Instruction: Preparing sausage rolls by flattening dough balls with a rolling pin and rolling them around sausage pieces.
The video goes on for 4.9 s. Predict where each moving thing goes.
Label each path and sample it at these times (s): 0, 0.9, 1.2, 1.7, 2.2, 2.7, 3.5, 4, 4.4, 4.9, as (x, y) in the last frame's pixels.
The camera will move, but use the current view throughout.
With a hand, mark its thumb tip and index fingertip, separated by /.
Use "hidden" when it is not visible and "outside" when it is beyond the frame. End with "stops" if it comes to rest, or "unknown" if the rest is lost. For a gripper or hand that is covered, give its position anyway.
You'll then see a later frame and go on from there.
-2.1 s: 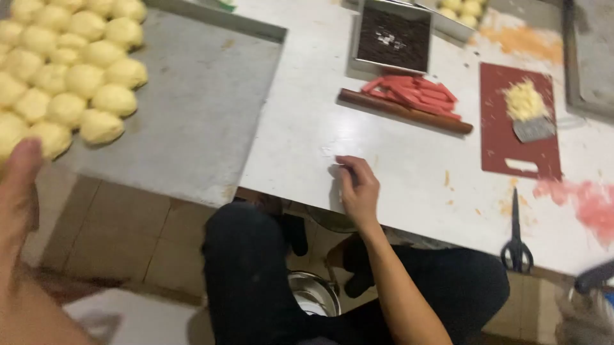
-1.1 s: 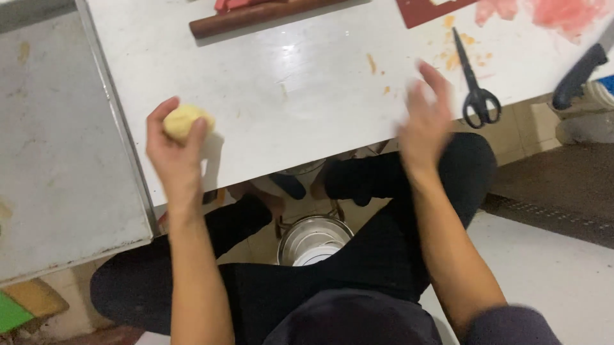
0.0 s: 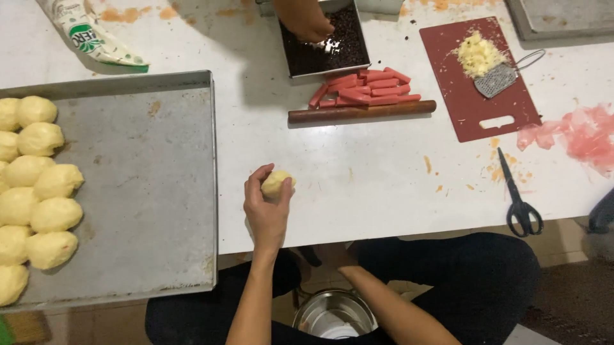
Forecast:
yellow dough ball: (277, 184) (259, 187) (247, 191) (245, 196) (257, 193) (267, 192) (323, 201) (327, 204) (337, 202) (335, 195)
wooden rolling pin: (362, 112) (362, 112) (362, 112) (362, 112) (362, 112) (353, 132) (468, 160) (462, 155) stops
left hand: (291, 183)/(271, 167) (254, 178)/(248, 172) (237, 183)/(235, 177) (230, 191)/(231, 183) (248, 187)/(249, 182) (265, 183)/(252, 176) (345, 212)/(319, 174) (338, 208)/(319, 189) (329, 211)/(314, 190) (321, 204)/(311, 179)
right hand: (307, 237)/(316, 245) (321, 189)/(337, 151) (278, 228)/(275, 187) (273, 190)/(272, 150) (399, 152)/(405, 132) (390, 160)/(393, 147) (445, 192)/(460, 171) (373, 214)/(362, 204) (375, 186)/(365, 181) (361, 184)/(363, 167)

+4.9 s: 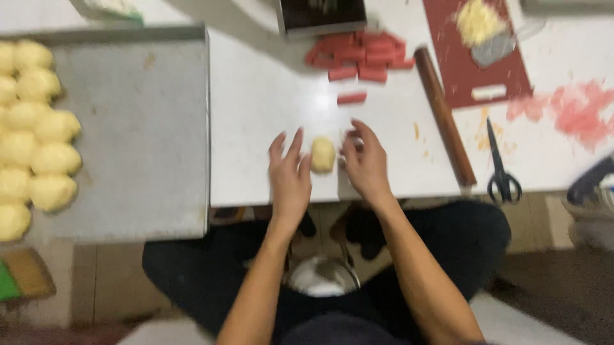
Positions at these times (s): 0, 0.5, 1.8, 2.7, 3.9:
wooden rolling pin: (445, 116) (445, 116) (445, 116) (397, 129) (318, 107)
pink sausage piece: (351, 98) (354, 115) (539, 143) stops
left hand: (308, 160)/(299, 136) (236, 172)/(284, 151) (358, 227)/(353, 200) (354, 192)/(342, 153) (302, 101)/(285, 83)
right hand: (347, 143)/(351, 128) (353, 119)/(357, 111) (481, 140)/(491, 132) (408, 173)/(415, 143) (327, 105)/(327, 79)

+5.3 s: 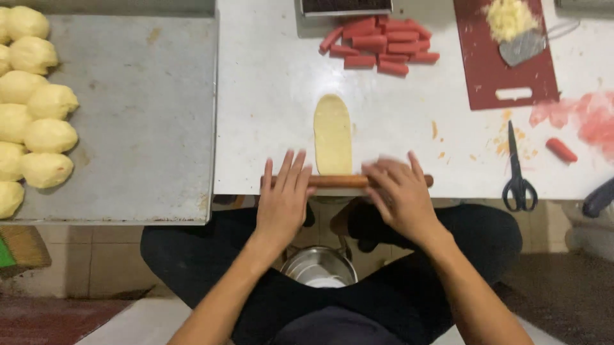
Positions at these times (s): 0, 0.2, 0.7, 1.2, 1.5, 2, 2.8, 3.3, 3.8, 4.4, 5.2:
yellow dough ball: (333, 137) (333, 137) (333, 137) (333, 137) (333, 137) (333, 137) (333, 137) (332, 146) (341, 158) (354, 197) (335, 137)
wooden rolling pin: (346, 181) (340, 142) (345, 169) (342, 86) (340, 76) (344, 136) (475, 139) (477, 134) stops
left hand: (317, 183)/(309, 161) (321, 118)/(302, 92) (310, 172)/(310, 150) (317, 82)/(301, 64) (305, 84)/(300, 68) (318, 115)/(301, 91) (306, 130)/(303, 118) (327, 104)/(322, 96) (338, 124)/(337, 120) (343, 174)/(346, 165) (333, 191)/(330, 178)
right hand: (363, 185)/(361, 165) (353, 120)/(358, 97) (365, 173)/(361, 151) (356, 83)/(358, 62) (363, 87)/(355, 70) (356, 119)/(361, 97) (473, 154)/(483, 138) (338, 102)/(339, 98) (356, 122)/(354, 125) (367, 178)/(366, 168) (345, 196)/(346, 174)

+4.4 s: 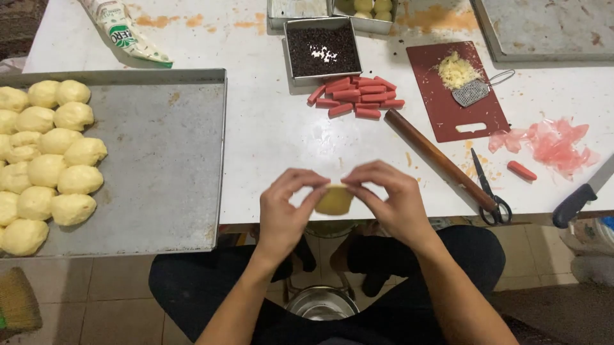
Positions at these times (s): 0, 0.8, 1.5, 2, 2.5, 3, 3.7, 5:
yellow dough ball: (334, 199) (322, 166) (323, 168) (323, 168) (323, 173) (321, 170) (321, 170) (322, 176)
pink sausage piece: (367, 113) (367, 113) (367, 113) (367, 113) (367, 113) (363, 121) (319, 130) (317, 146)
left hand: (326, 187)/(328, 179) (325, 214)/(320, 203) (332, 225)/(332, 207) (313, 191)/(316, 190) (314, 143)/(311, 142) (293, 136)/(291, 128) (308, 136)/(311, 136) (315, 147)/(314, 139)
right hand: (345, 189)/(344, 181) (335, 217)/(334, 198) (336, 219)/(328, 196) (344, 204)/(337, 188) (325, 143)/(328, 139) (360, 125)/(369, 120) (314, 138)/(316, 129) (324, 147)/(321, 138)

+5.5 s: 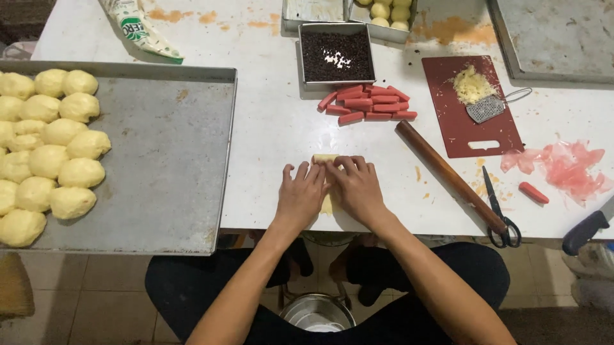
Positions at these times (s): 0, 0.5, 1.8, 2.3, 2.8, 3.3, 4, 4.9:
yellow dough ball: (327, 172) (328, 178) (328, 196) (330, 212) (341, 239) (192, 112) (183, 123) (183, 123)
yellow dough ball: (72, 202) (72, 202) (72, 202) (72, 202) (72, 202) (72, 202) (63, 203) (185, 201)
left hand: (330, 185)/(325, 170) (324, 178)/(322, 165) (332, 220)/(330, 202) (332, 237)/(332, 219) (338, 243)/(340, 220) (217, 113)/(197, 97) (93, 201)/(63, 195) (197, 221)/(175, 193)
right hand: (333, 182)/(327, 169) (339, 176)/(330, 165) (340, 214)/(330, 203) (352, 230)/(342, 223) (384, 203)/(374, 201) (386, 208)/(374, 201) (387, 211)/(375, 197) (383, 210)/(372, 201)

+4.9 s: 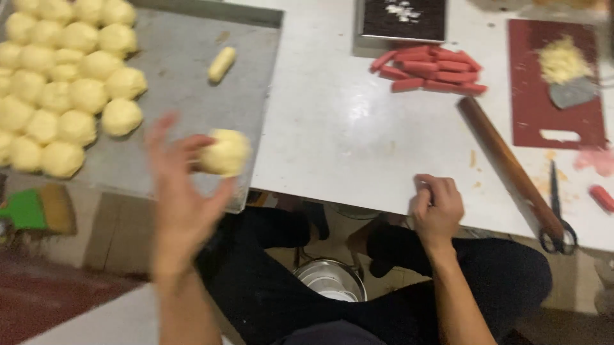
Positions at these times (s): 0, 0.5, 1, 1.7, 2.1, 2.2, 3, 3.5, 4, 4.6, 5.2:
wooden rolling pin: (511, 168) (511, 168) (511, 168) (511, 168) (512, 164) (513, 153) (377, 127) (379, 106) (381, 143) (380, 210) (384, 184)
yellow dough ball: (224, 152) (353, 159) (374, 172) (366, 161) (377, 157) (373, 157) (378, 144) stops
left hand: (234, 175)/(215, 142) (352, 172)/(339, 132) (357, 159)/(346, 137) (365, 168)/(353, 141) (394, 196)/(385, 154) (395, 201)/(385, 156) (361, 115)/(353, 95) (350, 115)/(342, 91) (357, 125)/(343, 102) (340, 211)/(346, 195) (354, 198)/(341, 164)
right hand: (429, 190)/(419, 179) (400, 177)/(396, 165) (420, 158)/(423, 149) (486, 167)/(500, 155) (515, 185)/(528, 172) (514, 184)/(528, 168) (386, 120)/(390, 101) (392, 115)/(395, 95) (389, 131)/(391, 116) (397, 217)/(397, 201) (394, 201)/(401, 171)

